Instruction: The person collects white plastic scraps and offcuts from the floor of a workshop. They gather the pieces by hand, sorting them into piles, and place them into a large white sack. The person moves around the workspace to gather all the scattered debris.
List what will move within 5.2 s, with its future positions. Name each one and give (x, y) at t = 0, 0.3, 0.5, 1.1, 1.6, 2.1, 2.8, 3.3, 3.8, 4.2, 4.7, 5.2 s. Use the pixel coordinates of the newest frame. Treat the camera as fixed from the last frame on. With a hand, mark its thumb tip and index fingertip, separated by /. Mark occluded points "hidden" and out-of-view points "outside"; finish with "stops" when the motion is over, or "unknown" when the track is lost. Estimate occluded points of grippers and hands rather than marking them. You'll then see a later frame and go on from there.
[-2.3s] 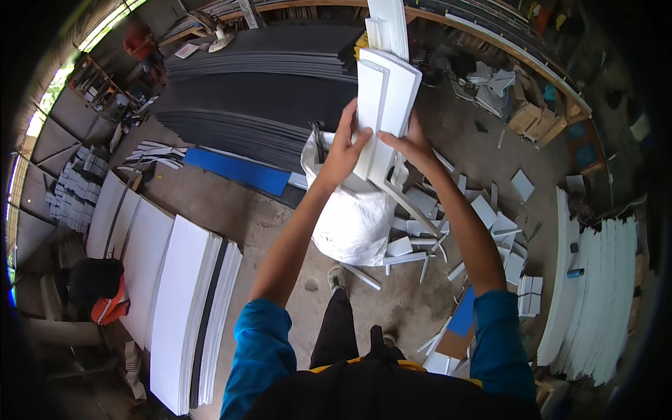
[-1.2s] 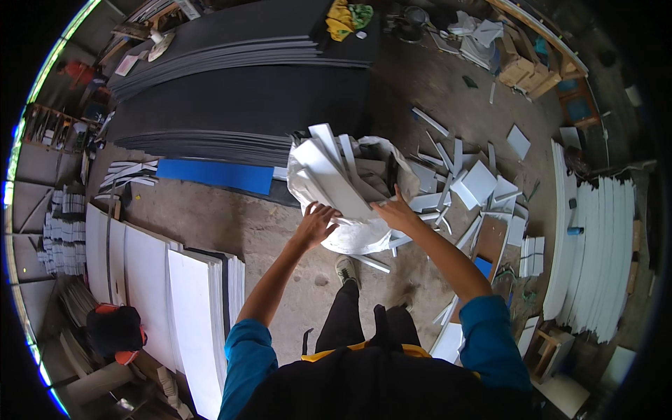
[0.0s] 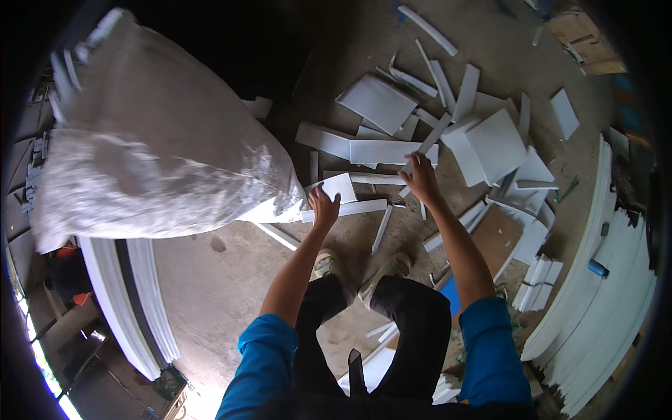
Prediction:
bunch of mixed white plastic offcuts: (376, 124) (376, 124) (368, 125) (374, 155) (384, 178) (388, 179) (389, 177) (389, 177) (392, 161) stops
left hand: (338, 196)/(321, 181) (343, 138)/(315, 134) (339, 133)/(310, 129) (355, 163)/(330, 161) (351, 214)/(350, 187) (350, 229)/(360, 199) (351, 228)/(359, 203) (357, 223)/(362, 201) (355, 150)/(337, 136) (383, 181)/(357, 185) (385, 170)/(367, 169) (383, 166)/(370, 159)
right hand: (401, 172)/(409, 156) (388, 119)/(404, 105) (384, 117)/(402, 96) (391, 161)/(413, 137) (393, 202)/(395, 172) (400, 201)/(410, 173) (375, 228)/(369, 209) (383, 216)/(375, 201) (409, 180)/(419, 159) (417, 150)/(438, 132) (406, 160)/(421, 146) (407, 160)/(421, 146)

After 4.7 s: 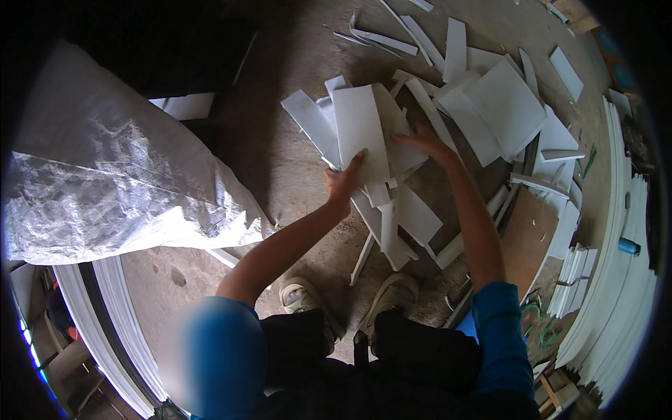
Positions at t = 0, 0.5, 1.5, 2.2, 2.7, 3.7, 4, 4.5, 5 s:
left hand: (363, 156)/(341, 163) (358, 150)/(344, 148) unknown

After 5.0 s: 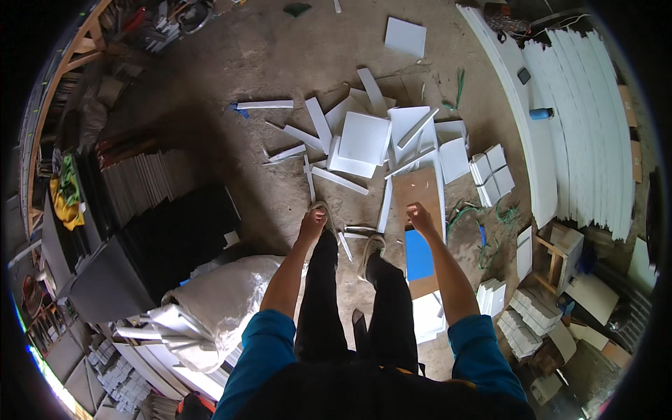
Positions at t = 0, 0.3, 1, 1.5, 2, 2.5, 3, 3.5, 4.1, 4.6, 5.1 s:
stack of square white plastic panels: (363, 140) (363, 140) (358, 141) (337, 137) (339, 121) (344, 121) (368, 134) (279, 219) (164, 362) (157, 371) (180, 357)
large white woven sack: (220, 310) (220, 310) (220, 310) (220, 310) (220, 310) (220, 310) (220, 310) (220, 310) (220, 310) (232, 311) (217, 324)
left hand: (326, 217)/(323, 213) (321, 196)/(318, 193) (338, 144)/(328, 140) (322, 147)/(316, 143) (333, 132)/(311, 133) (340, 136)/(320, 134) (312, 155)/(311, 156) (182, 258)/(180, 232) (191, 365)/(186, 359) (193, 343)/(197, 342) (187, 351)/(194, 350)
right hand: (407, 212)/(408, 208) (380, 181)/(383, 177) (369, 151)/(388, 139) (367, 155)/(380, 145) (357, 130)/(369, 133) (352, 127)/(366, 128) (392, 146)/(398, 139) (385, 176)/(360, 139) (166, 344)/(165, 328) (160, 363)/(151, 344) (186, 349)/(172, 333)

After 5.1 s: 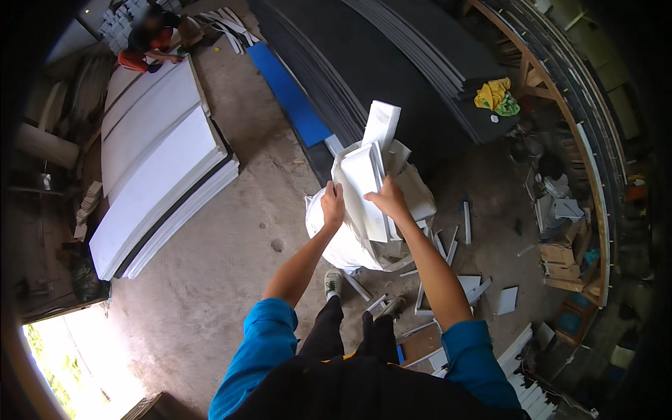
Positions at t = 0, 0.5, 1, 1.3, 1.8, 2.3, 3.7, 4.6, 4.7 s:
stack of square white plastic panels: (368, 191) (373, 202) (354, 201) (354, 198) (343, 197) (351, 199) hidden hidden hidden
large white woven sack: (357, 220) (359, 230) (362, 228) (362, 227) (363, 223) (416, 261) stops
left hand: (339, 185)/(336, 192) (342, 175)/(336, 185) (338, 184)/(330, 192) (342, 218)/(335, 231) (342, 210)/(336, 226) (349, 213)/(328, 199) (445, 234)/(442, 222) (525, 228)/(525, 225) (531, 231)/(531, 228)
right hand: (367, 197)/(383, 180) (375, 210)/(388, 190) (345, 206)/(362, 189) (357, 225)/(374, 207) (340, 220)/(355, 210) (378, 222)/(383, 217) (466, 330)/(460, 331) (484, 299)/(480, 302) (494, 297)/(489, 298)

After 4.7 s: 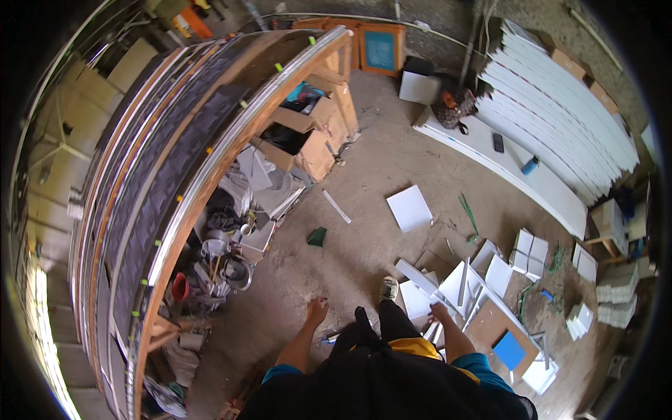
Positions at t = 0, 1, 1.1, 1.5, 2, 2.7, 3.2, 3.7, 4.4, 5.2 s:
single square white plastic panel: (410, 208) (410, 208) (410, 208) (412, 209) (437, 225) (419, 288) (412, 296) (424, 296) (420, 304) (429, 315)
left hand: (328, 306)/(324, 300) (386, 200)/(389, 195) (388, 202)/(391, 195) (398, 198)/(397, 191) (428, 208)/(426, 202) (421, 274)/(430, 265) (417, 285)/(427, 284) (433, 283)/(443, 274) (430, 291)/(433, 285) (431, 296)/(437, 290)
right hand: (428, 306)/(430, 307) (414, 240)/(414, 243) (413, 235)/(414, 237) (415, 227)/(423, 229) (437, 244)/(444, 249) (407, 302)/(408, 307) (396, 303)/(398, 308) (411, 302)/(406, 308) (406, 313)/(404, 315) (413, 328)/(410, 331)

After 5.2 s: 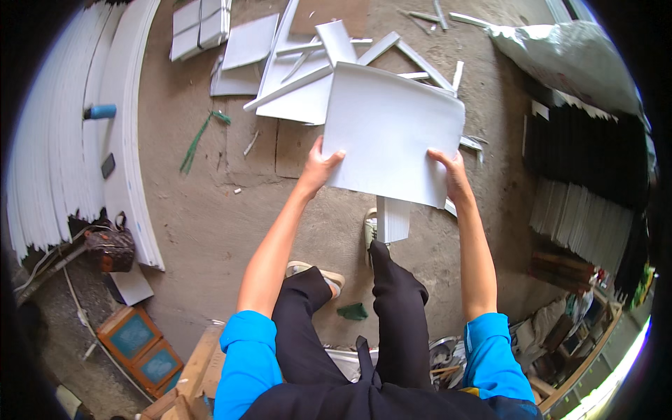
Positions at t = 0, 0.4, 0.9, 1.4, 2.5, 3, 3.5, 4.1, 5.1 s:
single square white plastic panel: (393, 134) (546, 190) hidden hidden hidden hidden hidden (622, 88) (612, 80)
large white woven sack: (567, 63) (567, 63) (567, 63) (567, 63) (567, 63) (567, 63) (566, 68) (576, 74) (572, 73)
left hand: (351, 153)/(332, 139) (509, 207)/(458, 151) unknown
right hand: (432, 154)/(433, 146) (580, 231)/(558, 208) unknown

